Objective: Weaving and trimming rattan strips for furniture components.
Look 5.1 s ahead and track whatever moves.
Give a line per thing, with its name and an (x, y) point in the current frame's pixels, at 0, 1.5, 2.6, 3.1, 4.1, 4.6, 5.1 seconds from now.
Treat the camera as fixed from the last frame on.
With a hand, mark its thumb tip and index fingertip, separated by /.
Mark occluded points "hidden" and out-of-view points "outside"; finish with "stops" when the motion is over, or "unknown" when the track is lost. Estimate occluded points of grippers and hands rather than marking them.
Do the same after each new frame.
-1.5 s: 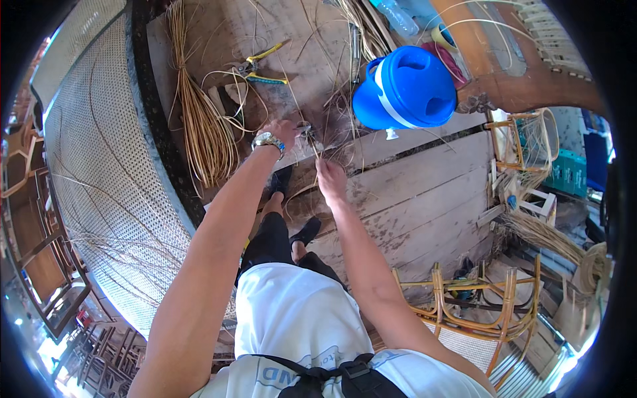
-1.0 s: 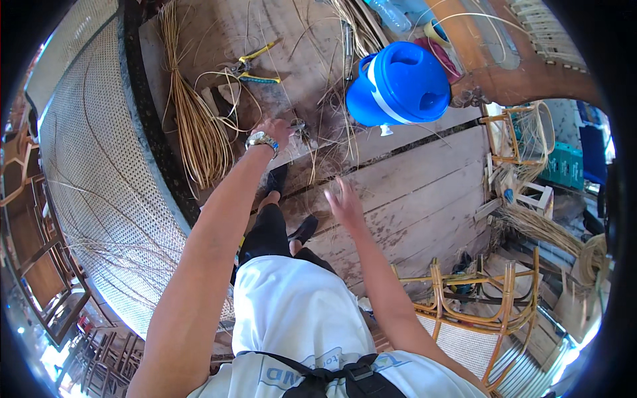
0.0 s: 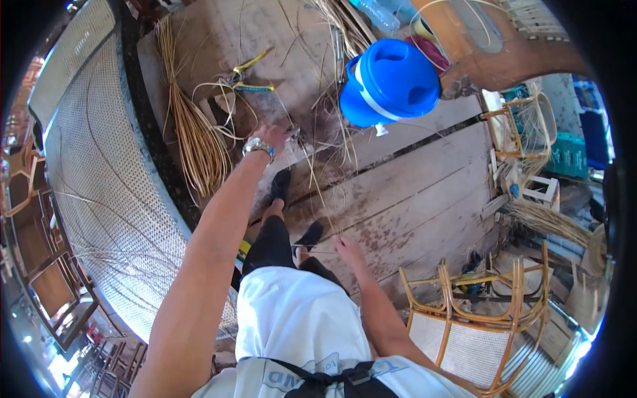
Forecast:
thin rattan strip: (317, 189) (338, 212) (364, 299) (361, 293) (347, 104) (306, 195) (215, 118)
left hand: (288, 139)/(283, 135) (291, 141)/(286, 135) (284, 129)/(294, 125) (327, 205)/(353, 187) (153, 9)/(157, 2) (321, 283)/(329, 273) (68, 111)/(68, 108)
right hand: (335, 239)/(338, 243) (392, 339)/(394, 341) (349, 320)/(348, 318) (341, 311)/(341, 309) (438, 263)/(434, 262) (374, 268)/(371, 264) (453, 227)/(451, 229)

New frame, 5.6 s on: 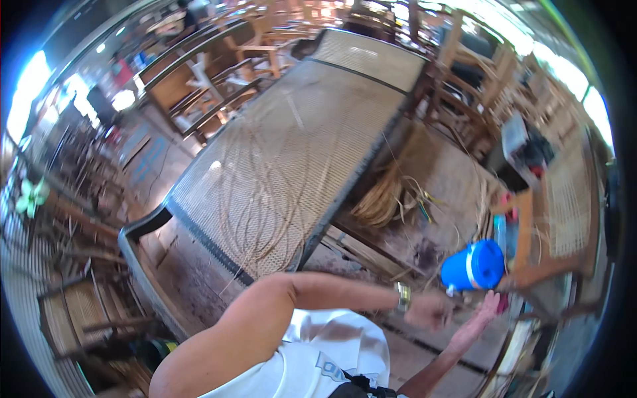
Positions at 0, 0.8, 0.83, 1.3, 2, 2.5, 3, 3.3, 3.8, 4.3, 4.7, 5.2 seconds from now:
thin rattan strip: (404, 211) (364, 247) (364, 245) (335, 175) (229, 66) hidden hidden hidden hidden hidden hidden hidden
small knife: hidden (329, 216) (325, 201) (298, 126) (228, 96) (270, 251) (263, 286) (247, 275) (341, 213) (363, 205) stops
left hand: (439, 322)/(446, 321) (331, 232)/(323, 242) (329, 224)/(320, 235) (305, 136)/(297, 146) (234, 100)/(232, 110) (265, 249)/(265, 246) (259, 287)/(258, 280) (253, 273)/(249, 262) (351, 219)/(342, 207) (374, 207)/(368, 211) (377, 205)/(378, 209) (374, 207)/(375, 209)
right hand: (487, 311)/(495, 296) (389, 269)/(391, 270) (394, 267)/(397, 268) (411, 323)/(414, 324) (296, 46)/(296, 29) (362, 290)/(363, 286) (360, 317)/(363, 312) (366, 322)/(369, 317) (369, 248)/(372, 245) (377, 228)/(383, 221) (386, 223)/(397, 226) (386, 209)/(385, 211)

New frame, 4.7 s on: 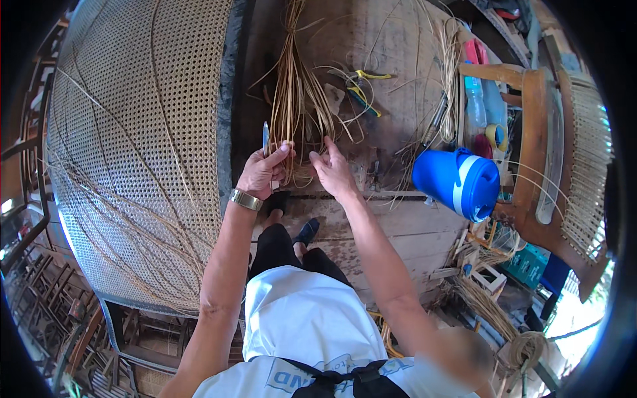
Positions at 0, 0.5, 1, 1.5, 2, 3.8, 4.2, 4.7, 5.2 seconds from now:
thin rattan strip: hidden hidden hidden (288, 142) (285, 139) hidden (352, 286) (379, 293) (386, 293)
small knife: (266, 141) (262, 147) (262, 148) (268, 158) (266, 156) hidden hidden hidden (273, 182)
left hand: (286, 146)/(290, 146) (283, 149)/(285, 146) (282, 149)/(284, 151) (288, 159)/(289, 156) (284, 157)/(288, 155) (307, 239)/(304, 238) (349, 290)/(344, 281) (280, 196)/(258, 190) (292, 196)/(271, 190)
right hand: (312, 155)/(329, 140) (303, 142)/(303, 140) (289, 152)/(289, 148) (310, 149)/(312, 145) (315, 150)/(311, 147) (374, 324)/(378, 322) (356, 295)/(353, 289) (419, 329)/(419, 332) (423, 330)/(422, 334)

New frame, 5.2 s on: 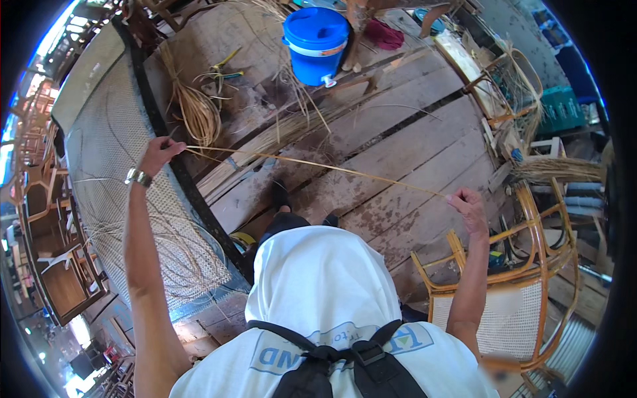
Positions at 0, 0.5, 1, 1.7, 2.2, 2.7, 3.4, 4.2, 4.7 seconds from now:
thin rattan strip: (311, 164) (316, 173) (316, 172) (276, 181) (261, 214) (177, 181) (260, 68) (254, 87) (241, 83)
small knife: (167, 144) (152, 157) (152, 157) hidden hidden hidden hidden (243, 84) (208, 65)
left hand: (183, 145)/(175, 152) (162, 163)/(154, 170) (161, 163)/(153, 170) (104, 206)/(96, 214) (80, 243)/(75, 248) (90, 148)/(86, 148) (248, 118)/(244, 114) (249, 87)/(253, 93) (219, 65)/(215, 74)
right hand: (447, 198)/(452, 204) (438, 191)/(444, 199) (439, 192)/(440, 197) (440, 172)/(444, 175) (429, 194)/(431, 195) (393, 192)/(397, 194) (265, 77)/(266, 83) (254, 90)/(254, 95) (272, 117)/(275, 123)

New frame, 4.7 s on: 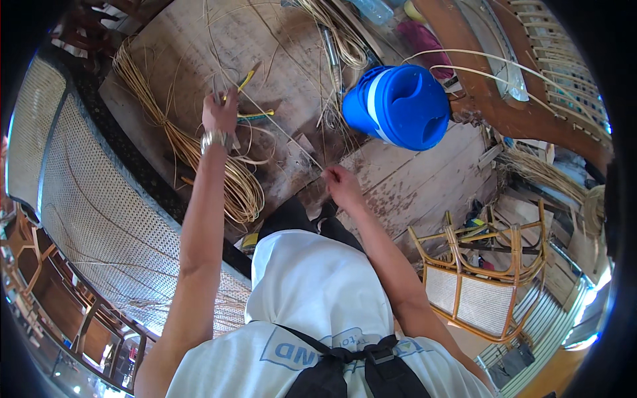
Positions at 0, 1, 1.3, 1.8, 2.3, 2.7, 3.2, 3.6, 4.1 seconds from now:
thin rattan strip: (274, 121) (273, 117) (270, 107) (276, 106) (282, 115) (294, 135) (288, 129) (309, 157) (294, 135)
small knife: (215, 92) (277, 136) (286, 144) (301, 157) (301, 151) (294, 150) (295, 147) stops
left hand: (235, 94)/(228, 102) (292, 136)/(283, 132) (280, 140)/(273, 137) (293, 162)/(289, 162) (289, 158)/(288, 155) (289, 154)/(287, 151) (288, 153)/(286, 150) (286, 155)/(288, 152) (292, 153)/(290, 151)
right hand: (324, 173)/(325, 176) (320, 176)/(321, 172) (318, 179)/(320, 173) (315, 169)/(320, 178) (320, 174)/(326, 182) (374, 250)/(378, 245) (313, 165)/(317, 168) (345, 214)/(348, 213) (315, 162)/(317, 170)

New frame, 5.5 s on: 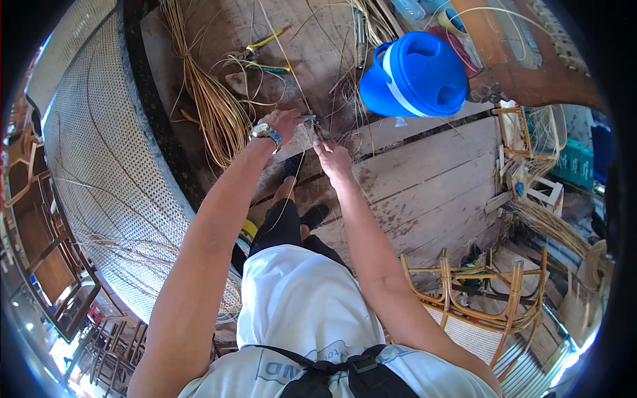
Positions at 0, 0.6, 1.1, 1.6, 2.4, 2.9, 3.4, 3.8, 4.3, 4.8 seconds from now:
thin rattan strip: (309, 111) (321, 141) (323, 141) (319, 132) (321, 134) (328, 159) (324, 157) (325, 153) (355, 219) (318, 196)
small knife: (307, 117) (307, 119) (305, 118) (307, 118) (304, 118) (304, 118) (305, 117) (307, 120) (295, 124) hidden
left hand: (298, 120)/(295, 119) (297, 120)/(295, 119) (294, 120)/(294, 120) (295, 120)/(296, 120) (296, 120)/(294, 120) (291, 121)/(293, 121) (297, 121)/(296, 118) (300, 121)/(297, 122) (302, 128)/(292, 128) (279, 193)/(274, 193)
right hand: (316, 139)/(325, 149) (351, 213)/(354, 217) (330, 148)/(331, 150) (326, 150)/(332, 158) (324, 139)/(323, 147) (358, 229)/(362, 231) (338, 172)/(340, 162) (322, 144)/(325, 156) (409, 318)/(413, 325) (364, 200)/(361, 202)

